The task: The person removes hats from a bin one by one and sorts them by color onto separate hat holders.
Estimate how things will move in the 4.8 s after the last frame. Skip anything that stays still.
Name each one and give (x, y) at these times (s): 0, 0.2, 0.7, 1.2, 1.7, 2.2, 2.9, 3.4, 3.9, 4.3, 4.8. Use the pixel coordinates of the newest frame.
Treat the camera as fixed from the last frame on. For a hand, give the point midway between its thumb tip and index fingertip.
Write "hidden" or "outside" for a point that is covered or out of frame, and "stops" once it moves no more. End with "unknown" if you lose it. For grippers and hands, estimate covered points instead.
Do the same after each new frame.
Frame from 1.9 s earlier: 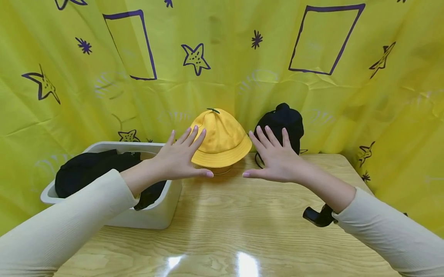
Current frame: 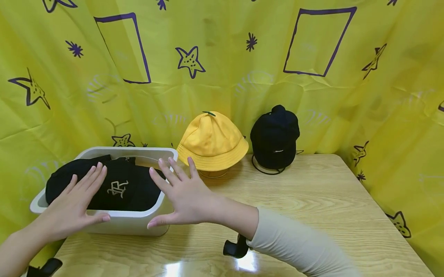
white plastic bin: (107, 191) (107, 191) (107, 191) (107, 191) (107, 190) (108, 190) (110, 192) (114, 192) (118, 193) (120, 194) (125, 194)
black cap with gold gothic R: (114, 185) (114, 185) (114, 185) (114, 185) (115, 183) (115, 184) (117, 184) (119, 185) (120, 187) (118, 189) (127, 189)
left hand: (112, 195) (106, 198) (83, 201) (71, 203) (65, 199) (64, 200) (65, 205) (69, 205) (73, 206) (76, 206) (82, 208)
right hand: (151, 197) (147, 204) (145, 210) (143, 213) (143, 210) (143, 209) (146, 210) (150, 212) (156, 213) (159, 214) (164, 214)

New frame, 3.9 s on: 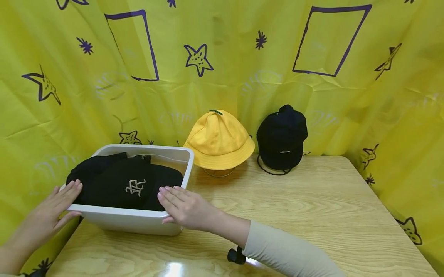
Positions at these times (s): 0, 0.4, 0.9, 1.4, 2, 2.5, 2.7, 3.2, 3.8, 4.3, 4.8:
white plastic bin: (126, 190) (128, 190) (133, 191) (142, 191) (150, 191) (155, 192) (157, 192) (163, 192) (170, 193) (179, 193) (187, 194)
black cap with gold gothic R: (132, 185) (135, 185) (140, 185) (149, 186) (156, 186) (161, 187) (163, 187) (169, 188) (176, 189) (186, 189) (193, 189)
left hand: (82, 201) (85, 202) (90, 203) (100, 203) (108, 203) unknown
right hand: (162, 210) (165, 211) (170, 212) (180, 213) (189, 213) unknown

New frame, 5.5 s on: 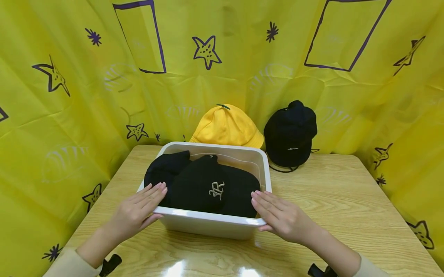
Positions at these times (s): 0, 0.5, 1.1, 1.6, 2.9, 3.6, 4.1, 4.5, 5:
white plastic bin: (207, 190) (211, 190) (220, 192) (224, 192) (242, 192) (253, 194) (260, 195) (266, 196) (269, 196)
black cap with gold gothic R: (213, 187) (217, 187) (226, 189) (230, 189) (247, 190) (260, 191) (266, 192) (272, 192) (275, 192)
left hand: (167, 204) (167, 204) (178, 206) (183, 207) (203, 206) (216, 209) (223, 210) (229, 211) (231, 211)
right hand: (256, 216) (262, 216) (273, 218) (276, 217) (297, 217) (313, 221) (320, 222) (328, 222) (331, 222)

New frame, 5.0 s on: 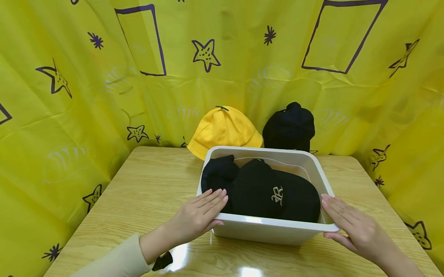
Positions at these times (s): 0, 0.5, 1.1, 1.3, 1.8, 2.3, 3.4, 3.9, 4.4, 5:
right hand: (327, 220) (329, 221) (326, 211) (324, 208) (314, 198) (305, 184) (264, 157) (254, 168) (261, 178) (268, 178)

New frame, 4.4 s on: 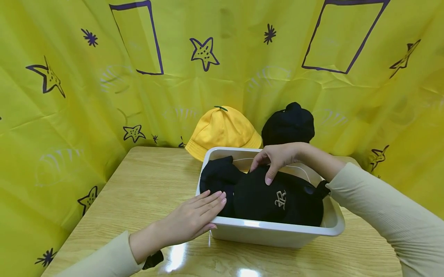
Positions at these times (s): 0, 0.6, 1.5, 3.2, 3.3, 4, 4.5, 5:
black cap with gold gothic R: (275, 196) (277, 197) (281, 186) hidden (287, 131) (285, 127) (286, 104) (292, 73)
right hand: (261, 180) (269, 180) (296, 164) unknown

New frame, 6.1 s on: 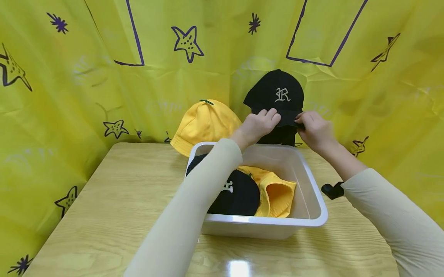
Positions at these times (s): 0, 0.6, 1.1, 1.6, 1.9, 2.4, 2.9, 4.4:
black cap with gold gothic R: (277, 99) (278, 118) stops
left hand: (276, 117) (280, 134) (275, 143) (271, 149) (263, 149) (245, 163) (224, 175) (209, 222)
right hand: (303, 122) (303, 145) (304, 149) (302, 155) (301, 156) (295, 158) (283, 156) (216, 158)

